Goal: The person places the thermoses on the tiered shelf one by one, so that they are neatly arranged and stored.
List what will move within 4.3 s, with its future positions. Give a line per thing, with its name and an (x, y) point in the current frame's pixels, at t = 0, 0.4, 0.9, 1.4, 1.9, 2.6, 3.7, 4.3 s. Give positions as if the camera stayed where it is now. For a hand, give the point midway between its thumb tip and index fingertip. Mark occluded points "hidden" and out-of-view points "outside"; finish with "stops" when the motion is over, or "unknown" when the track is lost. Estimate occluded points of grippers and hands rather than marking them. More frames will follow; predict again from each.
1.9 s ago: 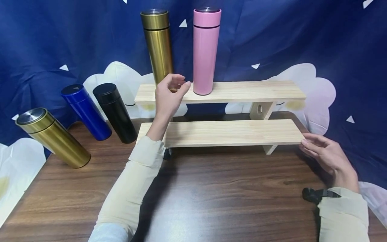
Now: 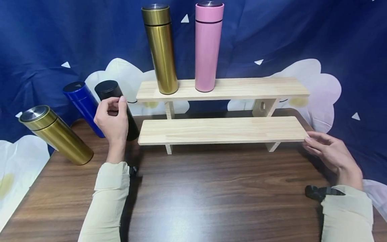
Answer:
black thermos: (117, 110) (117, 110) (117, 110) (117, 111) (117, 112) (117, 111) (122, 107) (128, 103)
left hand: (125, 98) (118, 105) (119, 111) (124, 113) (125, 113) (126, 114) (127, 109) (133, 106)

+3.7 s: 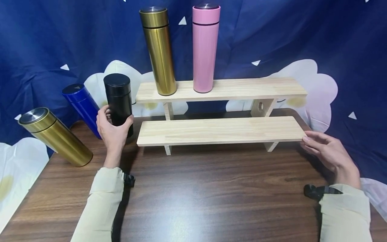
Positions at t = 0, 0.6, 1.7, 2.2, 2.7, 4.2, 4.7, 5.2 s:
black thermos: (120, 108) (126, 104) (150, 104) (157, 105) (162, 104) (168, 104) (172, 106) (182, 106)
left hand: (125, 110) (132, 107) (150, 108) (156, 108) (160, 108) (166, 107) (171, 108) (181, 108)

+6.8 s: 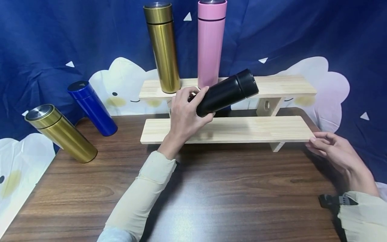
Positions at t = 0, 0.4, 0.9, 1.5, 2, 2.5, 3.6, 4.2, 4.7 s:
black thermos: (217, 97) (222, 93) (230, 86) (241, 75) (247, 64) (250, 53) (254, 38) (256, 40) (256, 41)
left hand: (215, 101) (219, 97) (228, 91) (239, 81) (247, 71) (251, 61) (257, 45) (255, 48) (254, 49)

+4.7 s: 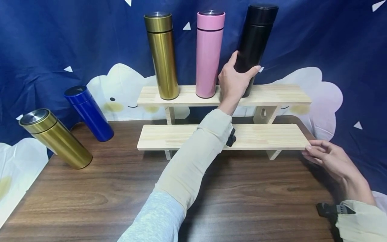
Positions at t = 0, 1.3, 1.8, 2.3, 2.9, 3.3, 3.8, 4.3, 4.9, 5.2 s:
left hand: (252, 58) (234, 84) (217, 88) (199, 90) (174, 91) (152, 93) (132, 96) (109, 102) (96, 108) (93, 108)

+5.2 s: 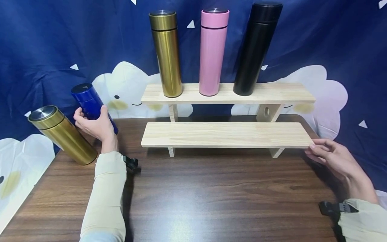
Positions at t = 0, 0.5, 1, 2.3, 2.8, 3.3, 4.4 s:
blue thermos: (95, 110) (95, 110) (95, 110) (106, 101) (116, 103) (120, 102) (132, 104)
left hand: (98, 106) (99, 107) (100, 108) (110, 99) (120, 101) (124, 101) (136, 102)

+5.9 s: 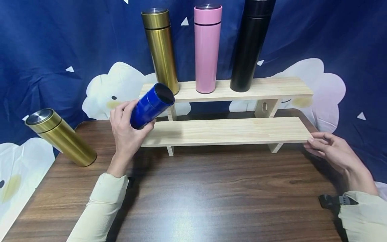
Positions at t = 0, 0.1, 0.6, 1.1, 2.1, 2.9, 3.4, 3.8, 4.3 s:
blue thermos: (146, 112) (147, 112) (153, 110) (160, 111) (175, 111) (188, 110) (196, 108) (203, 107) (210, 106)
left hand: (151, 110) (152, 110) (159, 109) (166, 109) (181, 110) (194, 109) (201, 108) (208, 108) (216, 106)

